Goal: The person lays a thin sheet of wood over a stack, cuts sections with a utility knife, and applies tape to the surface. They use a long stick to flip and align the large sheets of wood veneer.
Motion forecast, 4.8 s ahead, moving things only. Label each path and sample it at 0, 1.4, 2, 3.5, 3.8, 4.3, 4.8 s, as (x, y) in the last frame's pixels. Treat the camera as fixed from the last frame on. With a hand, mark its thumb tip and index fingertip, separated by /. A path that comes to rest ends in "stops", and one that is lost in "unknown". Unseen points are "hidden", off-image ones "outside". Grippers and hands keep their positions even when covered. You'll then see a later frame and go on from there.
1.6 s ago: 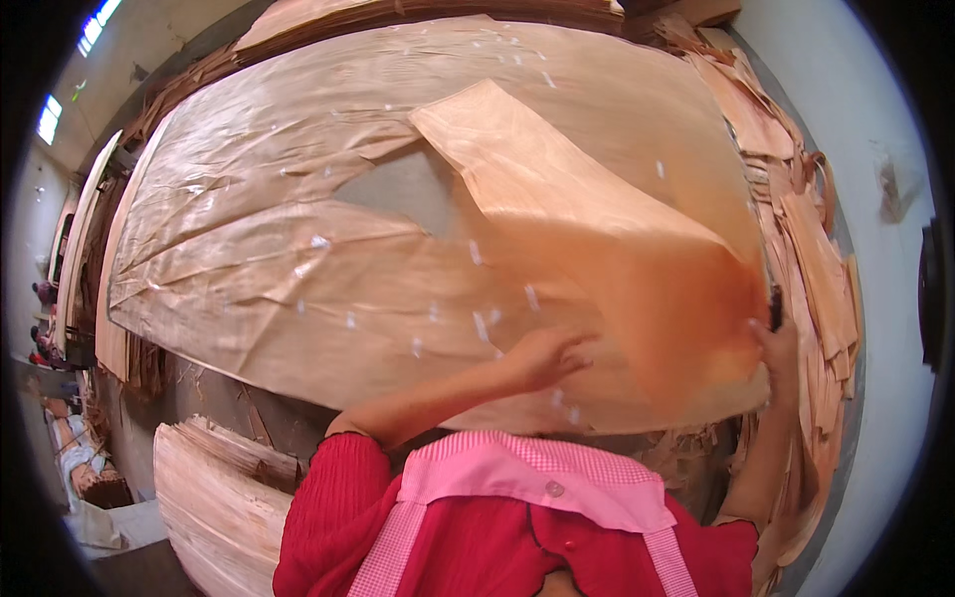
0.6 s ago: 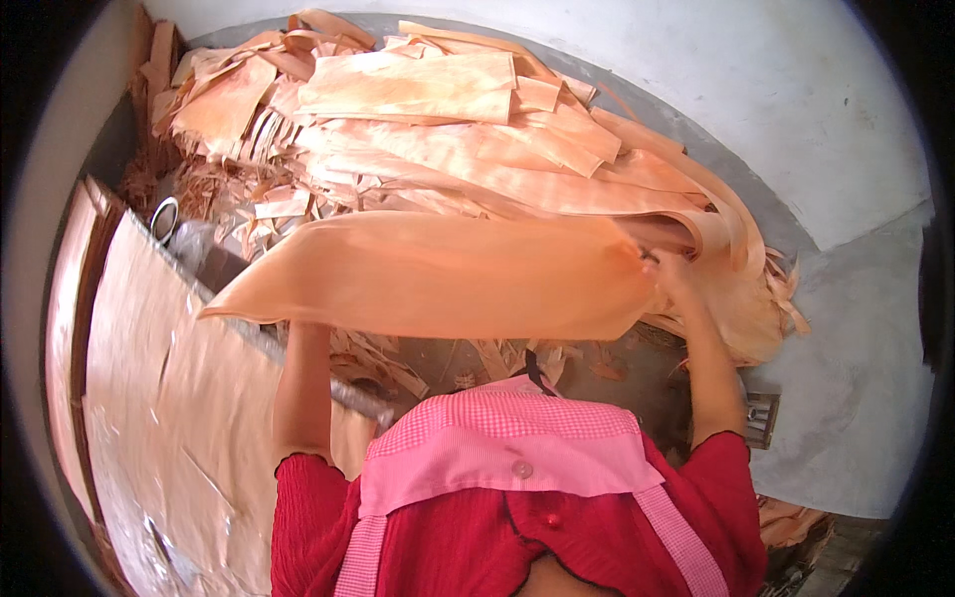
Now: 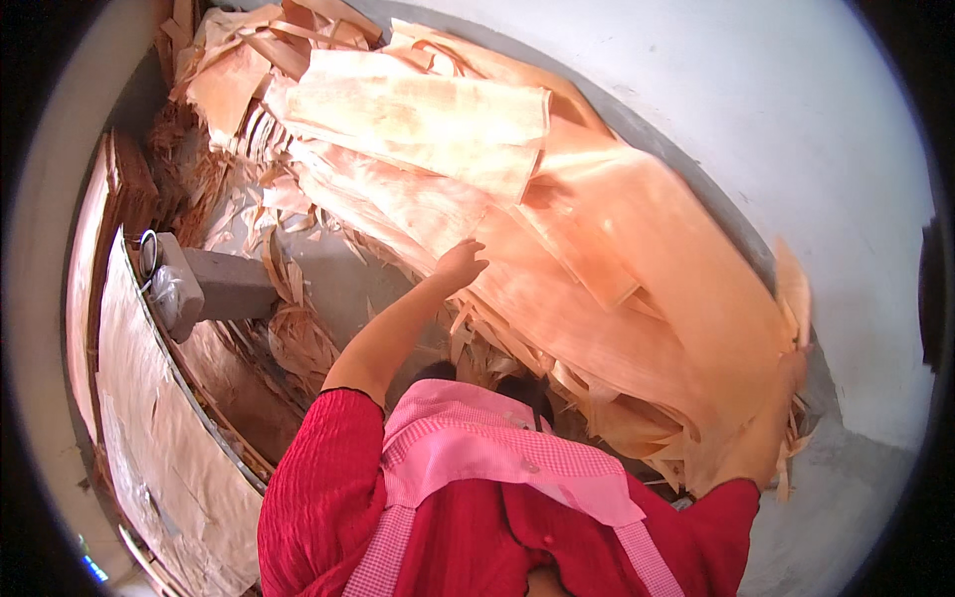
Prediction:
narrow wood veneer strip: (694, 269) (346, 355) hidden hidden hidden hidden hidden
wide wood veneer sheet: (418, 116) (194, 502) (287, 595) (238, 530) (207, 513) (182, 478) (193, 482)
black utility knife: hidden (263, 415) (182, 559) (237, 568) (232, 569) (204, 554) (208, 554)
left hand: (485, 264)/(482, 248) outside outside (195, 568)/(196, 567) (143, 536)/(142, 535) (117, 493)/(116, 491) (127, 485)/(120, 483)
right hand: (760, 324)/(765, 320) (244, 409)/(249, 408) (174, 557)/(177, 557) (237, 565)/(229, 561) (231, 566)/(226, 564) (203, 551)/(199, 549) (207, 550)/(204, 548)

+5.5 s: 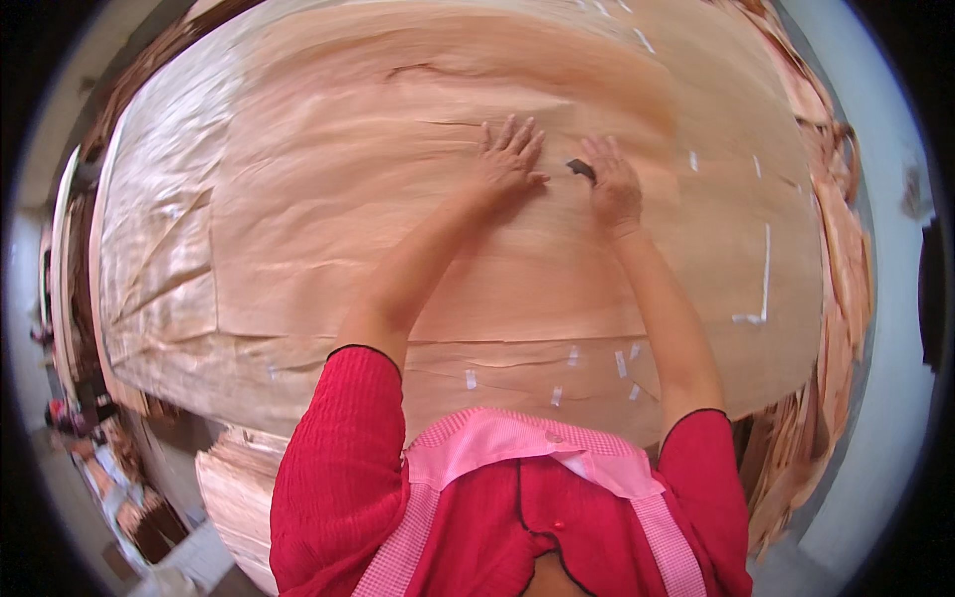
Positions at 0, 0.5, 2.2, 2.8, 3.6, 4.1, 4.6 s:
wide wood veneer sheet: (440, 172) (430, 183) (456, 193) (456, 193) (442, 203) (448, 184) (448, 184)
black utility knife: (583, 170) (553, 114) (420, 272) (602, 275) (480, 142) (356, 185) (414, 147)
left hand: (545, 176)/(540, 134) (492, 143)/(472, 106) (333, 198)/(330, 171) (433, 208)/(404, 176) (373, 197)/(349, 172) (369, 206)/(319, 173) (436, 153)/(389, 114)
right hand: (590, 171)/(590, 146) (565, 120)/(561, 99) (438, 292)/(435, 276) (619, 274)/(601, 262) (471, 141)/(459, 124) (379, 177)/(362, 178) (421, 150)/(404, 143)

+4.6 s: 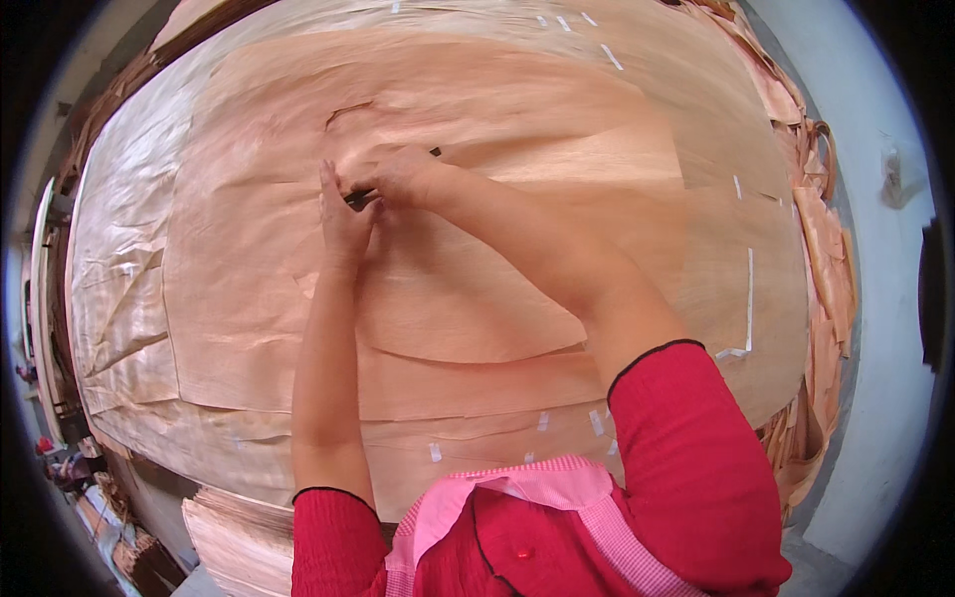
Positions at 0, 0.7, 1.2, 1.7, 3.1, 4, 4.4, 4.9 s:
black utility knife: (366, 196) (465, 155) (466, 150) (437, 155) (489, 146) (536, 157) stops
left hand: (388, 203)/(336, 160) (423, 205)/(396, 157) (424, 205)/(401, 167) (424, 202)/(390, 165) (415, 196)/(388, 157) (500, 193)/(467, 150) (529, 204)/(508, 160) unknown
right hand: (373, 199)/(354, 191) (489, 152)/(465, 145) (492, 150)/(463, 141) (452, 155)/(432, 151) (507, 149)/(490, 139) (546, 157)/(534, 148) (558, 163)/(546, 155) (555, 157)/(545, 157)

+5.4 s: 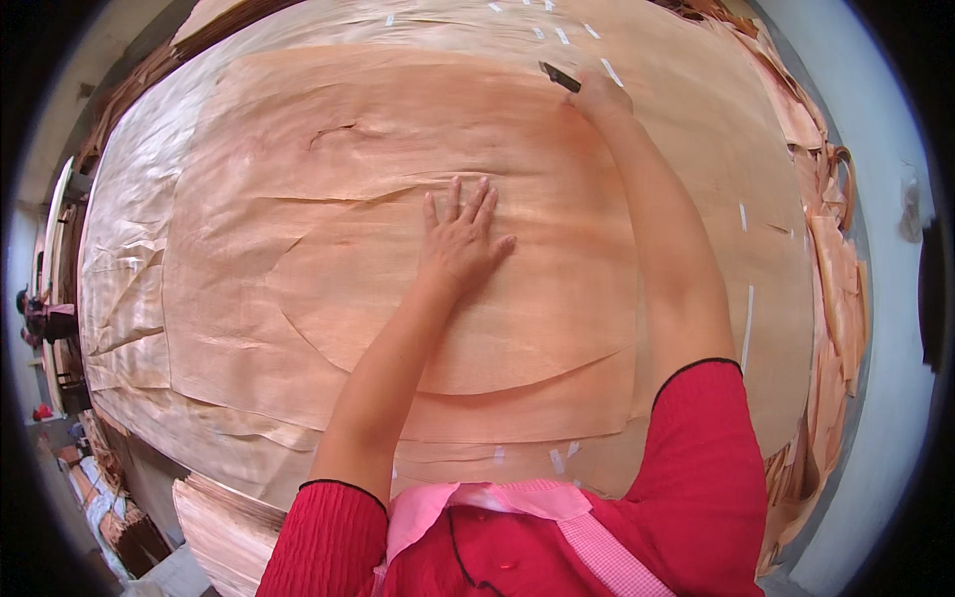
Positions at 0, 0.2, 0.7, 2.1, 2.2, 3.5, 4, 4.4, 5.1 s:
black utility knife: (563, 78) (566, 79) (501, 314) (549, 34) (528, 65) (480, 186) (453, 151) (521, 154) (616, 235)
left hand: (512, 237)/(490, 187) (510, 238)/(488, 189) (496, 251)/(489, 208) (509, 237)/(486, 194) (507, 237)/(484, 194) (445, 182)/(425, 154) (470, 163)/(406, 141) (469, 168)/(417, 141) (510, 192)/(506, 172)
right hand: (566, 89)/(578, 80) (574, 96)/(582, 93) (533, 298)/(528, 281) (540, 57)/(552, 39) (522, 86)/(534, 74) (507, 202)/(489, 176) (474, 158)/(450, 140) (537, 162)/(519, 148) (636, 253)/(624, 226)

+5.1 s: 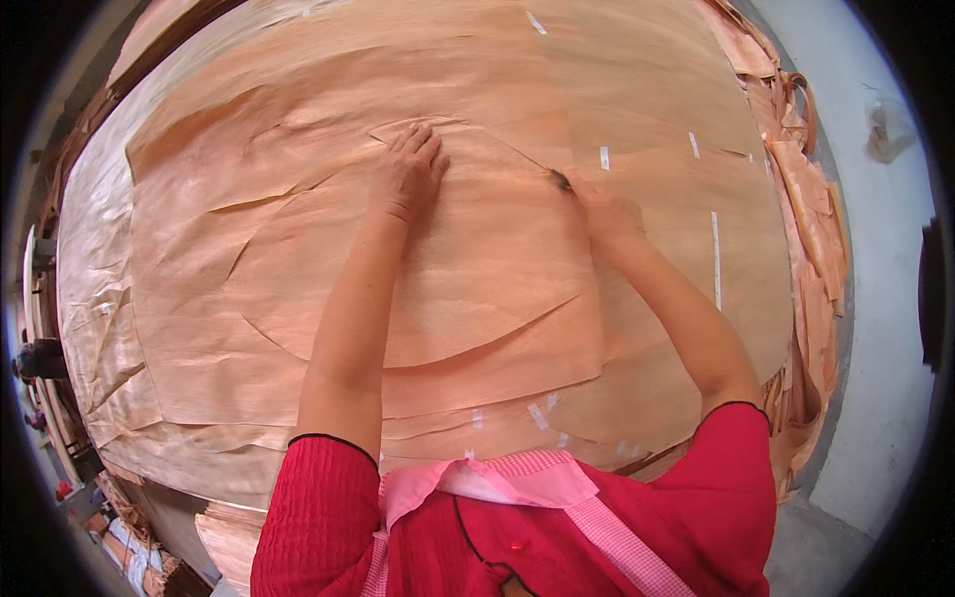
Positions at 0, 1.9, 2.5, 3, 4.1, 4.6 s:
wide wood veneer sheet: (351, 224) (351, 224) (343, 262) (345, 262) (289, 184) (259, 224)
black utility knife: (561, 181) (509, 283) (607, 259) (605, 277) (536, 261) (536, 261)
left hand: (445, 155)/(439, 136) (460, 184)/(457, 162) unknown
right hand: (585, 196)/(568, 171) (558, 297)/(542, 265) (594, 271)/(602, 257) (591, 292)/(602, 277) (435, 44)/(436, 36) (88, 249)/(85, 228)

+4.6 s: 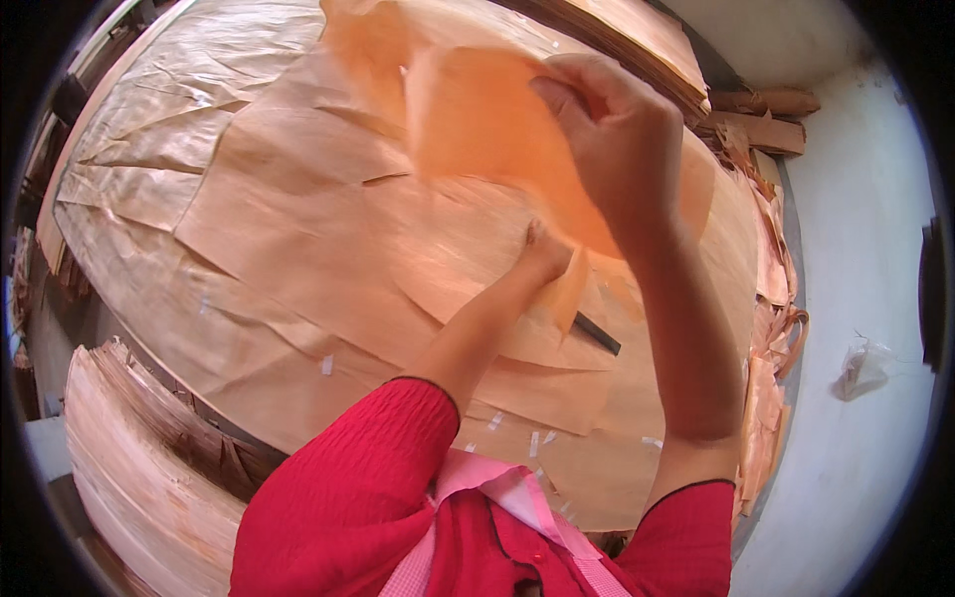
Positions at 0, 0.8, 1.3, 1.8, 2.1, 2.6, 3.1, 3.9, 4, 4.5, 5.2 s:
wide wood veneer sheet: (433, 172) (303, 321) (292, 343) stops
long white tape strip: (685, 412) (685, 412) (685, 412) (673, 422) (683, 466) (625, 499) (330, 308) (349, 235) (351, 230) (346, 238) (365, 220)
left hand: (559, 249)/(567, 242) (258, 415)/(263, 393) (543, 476)/(571, 459) (628, 457)/(643, 422) (636, 455)/(652, 423) (630, 461)/(632, 457) (314, 218)/(317, 220) (396, 163)/(400, 156) (391, 166)/(398, 157) (337, 232)/(362, 221) (346, 216)/(364, 197)
right hand: (547, 89)/(554, 79) (424, 389)/(420, 382) (659, 431)/(662, 427) (641, 448)/(642, 448) (687, 483)/(686, 482) (625, 502)/(626, 491) (349, 333)/(343, 336) (343, 247)/(334, 253) (344, 247)/(334, 253) (349, 246)/(337, 251) (364, 204)/(356, 211)

